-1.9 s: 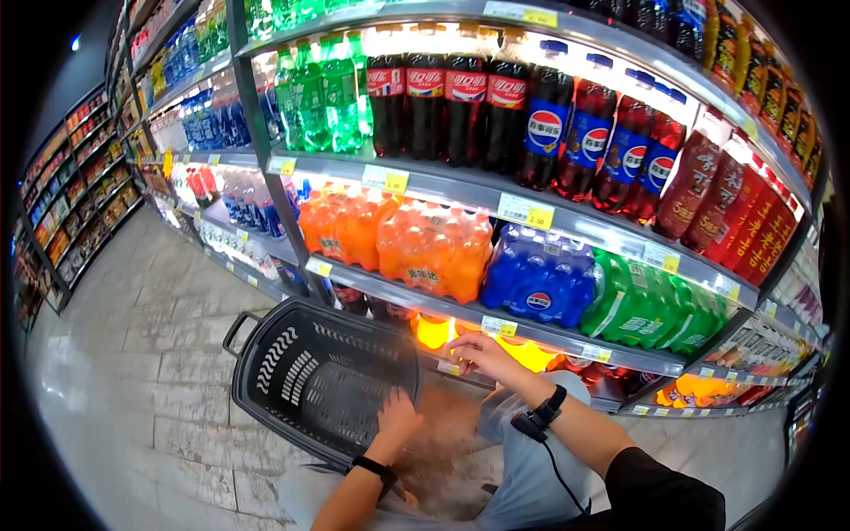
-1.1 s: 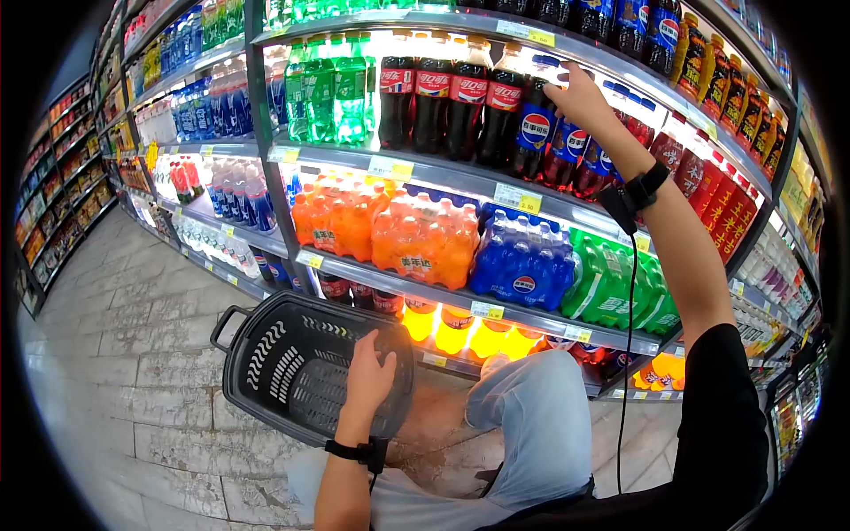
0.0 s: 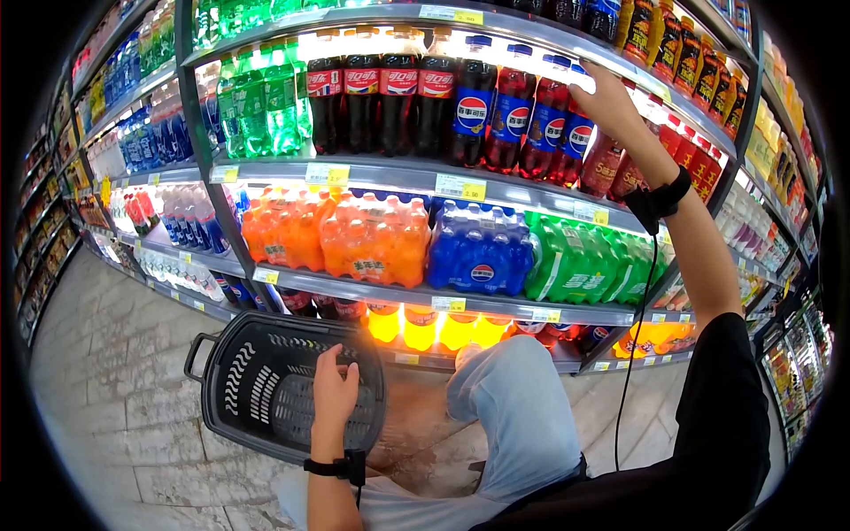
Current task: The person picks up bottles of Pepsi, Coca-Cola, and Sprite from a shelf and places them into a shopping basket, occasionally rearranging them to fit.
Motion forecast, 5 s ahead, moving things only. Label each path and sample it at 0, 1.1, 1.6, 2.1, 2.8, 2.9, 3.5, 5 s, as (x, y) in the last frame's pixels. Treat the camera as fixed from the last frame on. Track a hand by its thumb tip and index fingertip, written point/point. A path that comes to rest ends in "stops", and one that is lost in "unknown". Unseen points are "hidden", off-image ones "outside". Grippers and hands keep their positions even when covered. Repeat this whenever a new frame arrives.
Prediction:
Pepsi bottle with blue cap: (511, 115) (512, 126) (500, 181) (352, 358) (325, 380) (333, 379) (356, 380) (357, 382)
left hand: (353, 363)/(340, 344) (358, 367)/(347, 348) (360, 362)/(348, 342) (371, 375)/(347, 346) (337, 374)/(315, 366) (340, 375)/(322, 364) (362, 389)/(347, 370) (346, 370)/(336, 364)
right hand: (576, 81)/(582, 55) (504, 107)/(503, 64) (500, 195)/(501, 133) (353, 360)/(340, 333) (362, 320)/(360, 294) (368, 319)/(367, 296) (384, 315)/(384, 297) (458, 112)/(489, 97)

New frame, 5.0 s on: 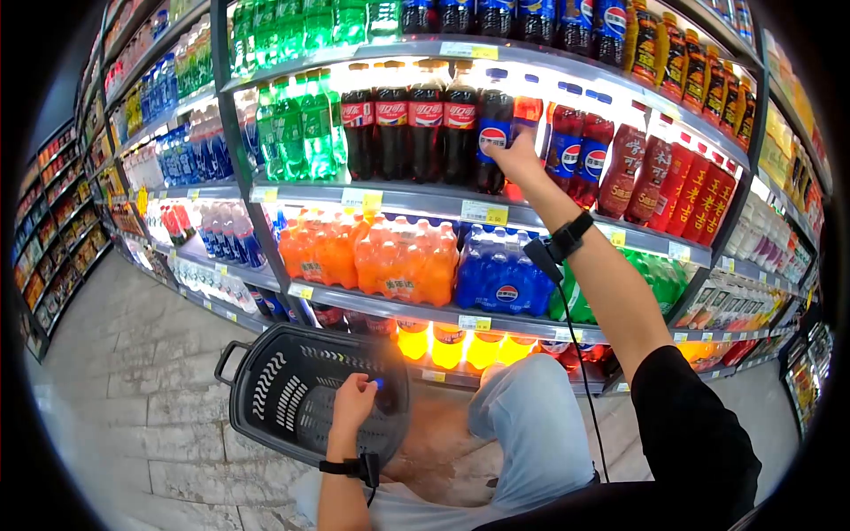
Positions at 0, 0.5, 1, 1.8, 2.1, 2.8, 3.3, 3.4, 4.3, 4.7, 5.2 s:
Pepsi bottle with blue cap: (494, 135) (494, 120) (397, 270) (344, 372) (341, 375) (354, 393) (363, 384) stops
right hand: (480, 141)/(510, 125) (469, 149)/(502, 119) (388, 304)/(394, 250) (363, 391)/(351, 359) (354, 387)/(345, 360) (387, 313)/(385, 304) (395, 307)/(396, 297) (395, 307)/(396, 297) (484, 216)/(488, 193) (554, 155)/(589, 124) (544, 161)/(583, 132)

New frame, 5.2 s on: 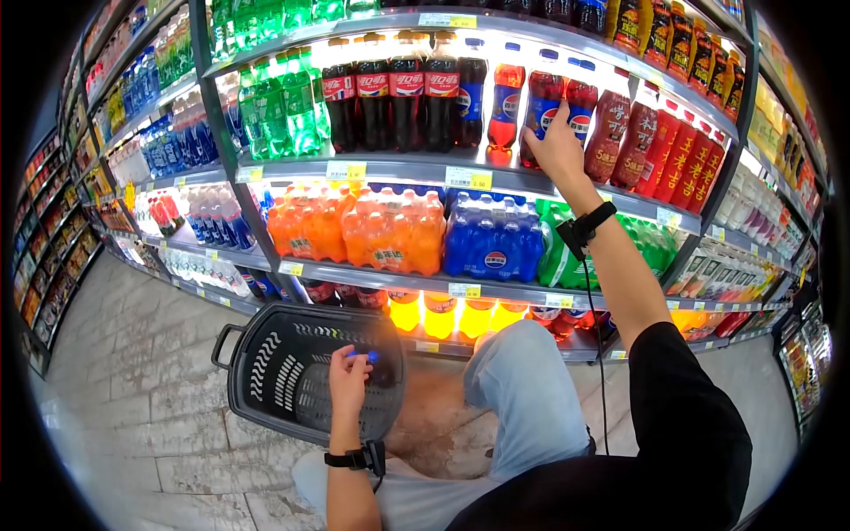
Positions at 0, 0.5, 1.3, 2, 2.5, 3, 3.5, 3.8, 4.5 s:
Pepsi bottle with blue cap: (542, 113) (536, 112) (367, 345) (329, 345) (335, 368) stops
left hand: (360, 352)/(353, 343) (365, 352)/(359, 342) (336, 343)/(327, 325) (323, 349)/(309, 338) (327, 362)/(314, 359) (335, 360)/(326, 349) (360, 341)/(346, 337) (368, 352)/(359, 345) (374, 355)/(366, 344)
right hand: (526, 126)/(566, 98) (523, 129)/(559, 95) (379, 368)/(372, 323) (383, 338)/(372, 310) (399, 310)/(395, 288) (400, 313)/(395, 293) (388, 328)/(381, 295) (396, 312)/(387, 289) (507, 58)/(519, 34)

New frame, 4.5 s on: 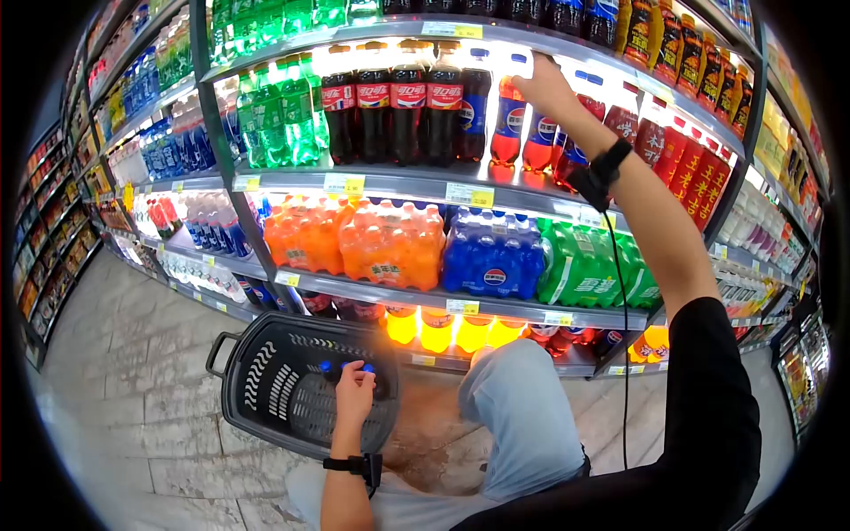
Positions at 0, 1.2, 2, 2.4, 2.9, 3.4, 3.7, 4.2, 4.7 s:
Pepsi bottle with blue cap: (510, 117) (515, 120) (514, 131) (473, 186) (384, 296) (373, 362) (319, 368) (306, 375) (307, 375)
left hand: (369, 372)/(361, 360) (374, 374)/(367, 363) (372, 378)/(364, 366) (375, 377)/(367, 365) (368, 368)/(343, 344) (373, 383)/(346, 350) (327, 364)/(300, 357) (313, 364)/(288, 364) (315, 371)/(294, 366)
right hand: (513, 71)/(526, 46) (511, 96)/(548, 71) (500, 144)/(524, 95) (470, 222)/(478, 178) (391, 332)/(370, 312) (355, 379)/(368, 336) (372, 339)/(377, 325) (385, 330)/(389, 314) (388, 336)/(387, 313)

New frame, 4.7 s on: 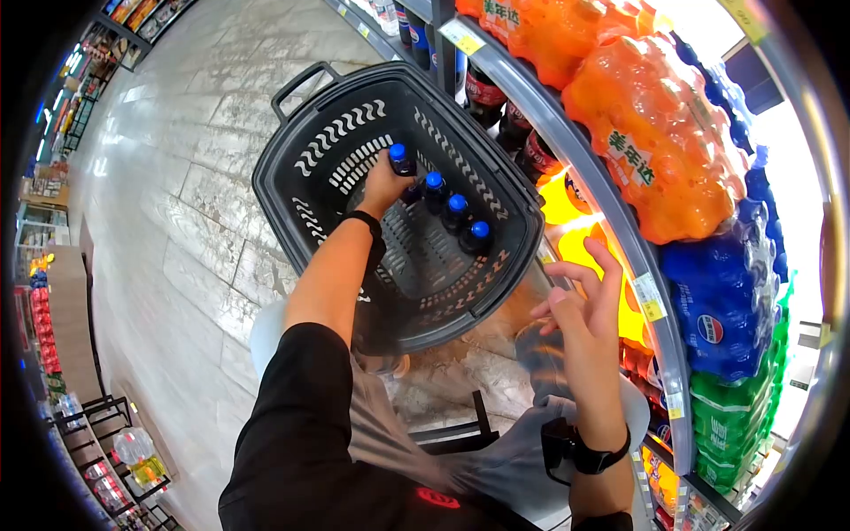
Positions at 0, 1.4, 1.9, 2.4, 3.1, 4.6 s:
left hand: (415, 175)/(394, 150) (491, 317)/(495, 283) (485, 322)/(491, 289) (485, 326)/(490, 290) (484, 328)/(488, 288) (467, 376)/(471, 310)
right hand: (553, 293)/(584, 240) (599, 298)/(600, 300) unknown

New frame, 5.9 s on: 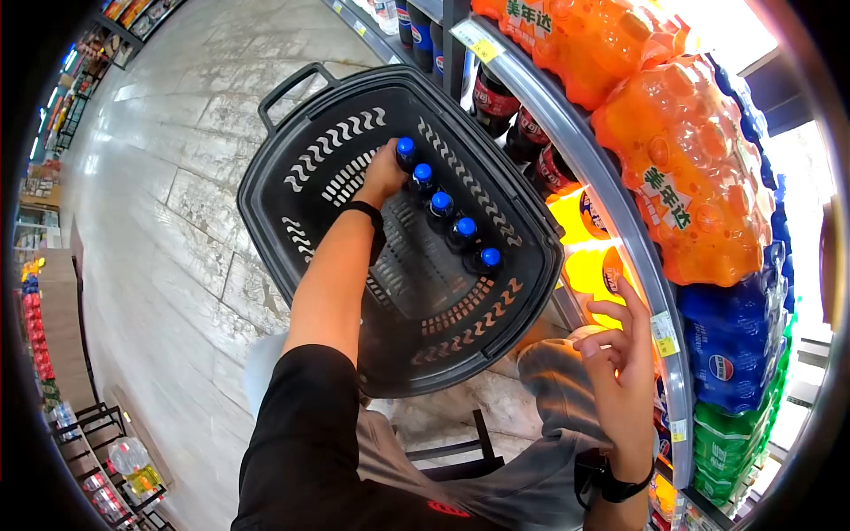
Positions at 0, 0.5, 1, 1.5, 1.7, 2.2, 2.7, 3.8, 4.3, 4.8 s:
Pepsi bottle with blue cap: hidden hidden hidden hidden hidden hidden hidden (454, 358) (362, 238) (377, 196)
left hand: (408, 171)/(402, 141) (387, 196)/(386, 187) (533, 441)/(540, 413) (502, 398)/(508, 365) (496, 396)/(503, 363) (488, 401)/(491, 365) (495, 420)/(505, 381) (465, 403)/(484, 336) (381, 247)/(346, 202) (392, 195)/(365, 173)
right hand: (585, 341)/(621, 275) (594, 343)/(633, 299) (679, 395)/(684, 392) unknown

